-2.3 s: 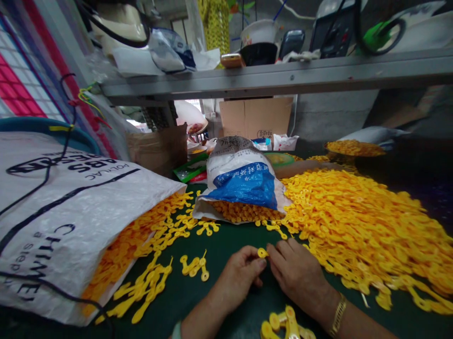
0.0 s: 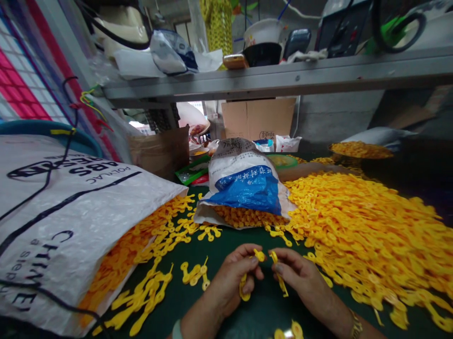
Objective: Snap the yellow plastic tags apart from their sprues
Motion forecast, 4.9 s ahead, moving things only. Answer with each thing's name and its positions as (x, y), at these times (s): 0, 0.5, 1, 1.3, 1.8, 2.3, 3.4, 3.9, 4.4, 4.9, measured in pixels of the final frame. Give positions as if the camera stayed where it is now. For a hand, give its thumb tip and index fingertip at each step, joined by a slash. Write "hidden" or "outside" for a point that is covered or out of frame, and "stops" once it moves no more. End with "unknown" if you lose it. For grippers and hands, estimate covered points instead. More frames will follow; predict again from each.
yellow plastic link tag with holes: (244, 285) (252, 272) (251, 288) (252, 287) (249, 290) (249, 289) (250, 272) (249, 270) (250, 270) (249, 281)
left hand: (258, 257)/(260, 251) (267, 261)/(261, 259) (268, 261)/(268, 255) (266, 259)/(268, 259) (261, 259)/(264, 256) (260, 259)/(265, 255) (268, 263)/(264, 253) (267, 265)/(259, 256) (268, 267)/(260, 257) (263, 257)/(262, 258)

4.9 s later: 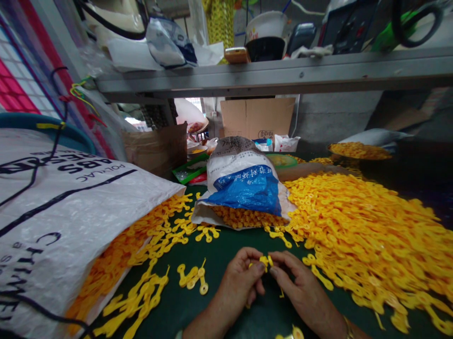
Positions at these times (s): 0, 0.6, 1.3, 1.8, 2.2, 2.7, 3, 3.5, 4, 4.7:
yellow plastic link tag with pin: (275, 274) (274, 272) (271, 276) (267, 289) (267, 289) (265, 292) (267, 296) (260, 333) outside outside
yellow plastic link tag with holes: (249, 285) (249, 295) (255, 276) (252, 281) (256, 286) (259, 293) (261, 298) (260, 336) outside outside
small yellow plastic roller: (264, 261) (266, 267) (266, 270) (265, 265) (262, 268) (263, 273) (265, 275) (249, 328) outside outside
yellow plastic link tag with pin: (281, 237) (281, 237) (281, 237) (281, 237) (281, 237) (281, 237) (281, 237) (281, 237) (279, 241) (282, 264)
yellow plastic link tag with holes: (202, 279) (202, 279) (202, 279) (202, 279) (202, 279) (202, 279) (202, 279) (203, 284) (200, 276) (196, 267)
left hand: (263, 260)/(262, 261) (263, 266)/(265, 265) (269, 269)/(271, 269) (242, 245)/(260, 243) (244, 249)/(269, 248) (253, 256)/(265, 249) (255, 260)/(267, 250) (211, 289)/(215, 262) (202, 278)/(216, 268) (197, 271)/(195, 269)
right hand: (273, 266)/(266, 257) (274, 273)/(267, 268) (273, 280)/(260, 269) (266, 270)/(257, 259) (264, 276)/(256, 267) (263, 281)/(255, 273) (263, 279)/(254, 269) (275, 317)/(266, 324) (279, 243)/(277, 248) (280, 265)/(276, 266)

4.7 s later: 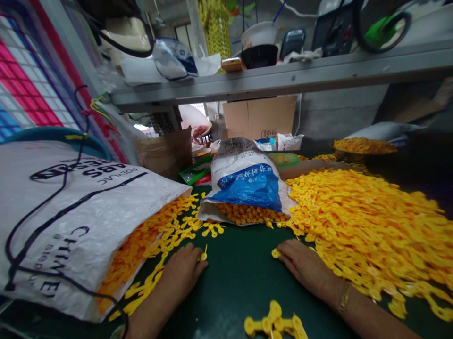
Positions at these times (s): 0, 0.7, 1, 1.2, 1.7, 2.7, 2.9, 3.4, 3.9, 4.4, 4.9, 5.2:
yellow plastic link tag with pin: (282, 254) (277, 258) (274, 257) (273, 257) (301, 252) (266, 257) (278, 262) (279, 254) (282, 256) (281, 261) (277, 259) (275, 262)
yellow plastic link tag with holes: (202, 258) (268, 291) (268, 291) (268, 291) (270, 290) (255, 243) (234, 235) (242, 225) (243, 243) (244, 252) (243, 261) (247, 264)
small yellow plastic roller: hidden hidden hidden hidden hidden hidden hidden hidden (258, 241) (262, 247) (262, 250) (267, 254)
left hand: (203, 261)/(202, 260) (270, 255)/(268, 254) (266, 253)/(265, 256) (267, 251)/(268, 256) (272, 288)/(285, 274) (260, 244)/(260, 240) (239, 228)/(237, 227) (247, 225)/(245, 221) (259, 241)/(258, 237) (262, 248)/(263, 243) (260, 245)/(263, 246) (261, 246)/(263, 251)
right hand: (280, 256)/(276, 257) (281, 254)/(272, 249) (284, 266)/(264, 257) (281, 259)/(268, 254) (293, 234)/(286, 242) (271, 261)/(266, 267) (275, 255)/(273, 264) (276, 247)/(270, 242) (279, 245)/(271, 238) (275, 251)/(269, 246) (273, 255)/(265, 248) (270, 258)/(263, 254)

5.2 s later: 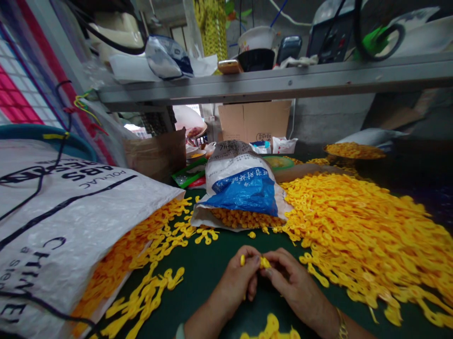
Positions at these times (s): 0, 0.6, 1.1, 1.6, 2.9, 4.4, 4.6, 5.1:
yellow plastic link tag with pin: (273, 272) (278, 273) (277, 273) (276, 273) (275, 275) (275, 276) (275, 277) (272, 326)
yellow plastic link tag with holes: (243, 274) (242, 275) (243, 276) (243, 276) (243, 275) (264, 278) (266, 279) (269, 328)
small yellow plastic roller: (264, 263) (260, 259) (262, 261) (262, 261) (272, 255) (269, 262) (270, 262) (268, 315)
left hand: (258, 254)/(260, 260) (260, 258)/(265, 259) (261, 259)/(265, 259) (263, 260)/(264, 258) (247, 243)/(251, 252) (270, 270)/(278, 258) (269, 270)/(280, 264) (216, 238)/(220, 230)
right hand: (267, 267)/(260, 263) (272, 262)/(267, 255) (271, 264)/(266, 257) (271, 264)/(265, 257) (273, 258)/(266, 248) (271, 266)/(265, 259) (271, 269)/(263, 261) (275, 319)/(262, 312)

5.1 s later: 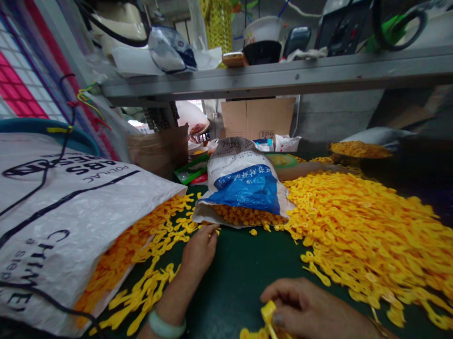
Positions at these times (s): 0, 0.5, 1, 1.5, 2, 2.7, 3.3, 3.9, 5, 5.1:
yellow plastic link tag with pin: (273, 322) (261, 324) (261, 324) (261, 324) (261, 324) (261, 324) (261, 324) (261, 324) hidden hidden
yellow plastic link tag with holes: (269, 324) (258, 326) (258, 326) (258, 326) (258, 326) (258, 326) (258, 326) (258, 326) hidden hidden
small yellow plastic roller: (268, 311) (258, 314) (258, 314) (258, 314) (258, 314) (258, 314) (258, 314) (258, 314) hidden hidden
yellow plastic link tag with pin: hidden (304, 264) (289, 272) (281, 272) (280, 265) (291, 262) (270, 277) (284, 261) (277, 275) (276, 275)
yellow plastic link tag with holes: hidden (211, 228) (228, 242) (254, 259) (263, 264) (270, 263) (260, 260) (230, 230) (248, 280) (248, 280)
small yellow plastic roller: (253, 232) (253, 232) (253, 232) (253, 232) (253, 232) (253, 232) (253, 232) (253, 232) (263, 260) (264, 260)
left hand: (217, 234)/(221, 226) (214, 241)/(214, 243) (230, 250)/(235, 245) (255, 255)/(259, 247) (262, 263)/(266, 254) (269, 287)/(269, 259) (255, 250)/(257, 239) (246, 229)/(244, 232) (260, 254)/(264, 255) (260, 254)/(264, 254)
right hand: (276, 315)/(263, 308) (309, 276)/(311, 281) (290, 281)/(294, 288) (277, 263)/(277, 271) (275, 254)/(273, 250) (281, 251)/(283, 247) (277, 288)/(262, 279) (281, 250)/(277, 246) (275, 268)/(266, 256) (275, 267)/(266, 255)

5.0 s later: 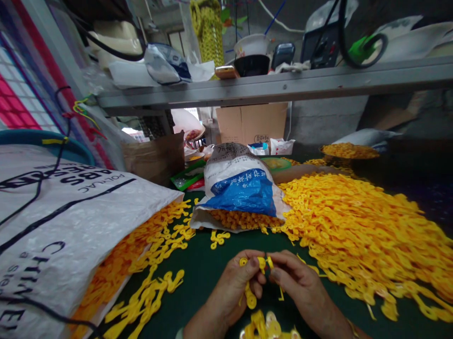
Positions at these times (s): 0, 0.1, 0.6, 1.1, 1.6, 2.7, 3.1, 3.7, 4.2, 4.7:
left hand: (258, 257)/(262, 258) (258, 256)/(262, 257) (262, 261)/(263, 259) (258, 257)/(261, 256) (258, 257)/(261, 255) (262, 259)/(262, 256) (263, 260)/(264, 259) (266, 264)/(266, 257) (266, 265)/(268, 262) (268, 264)/(271, 260)

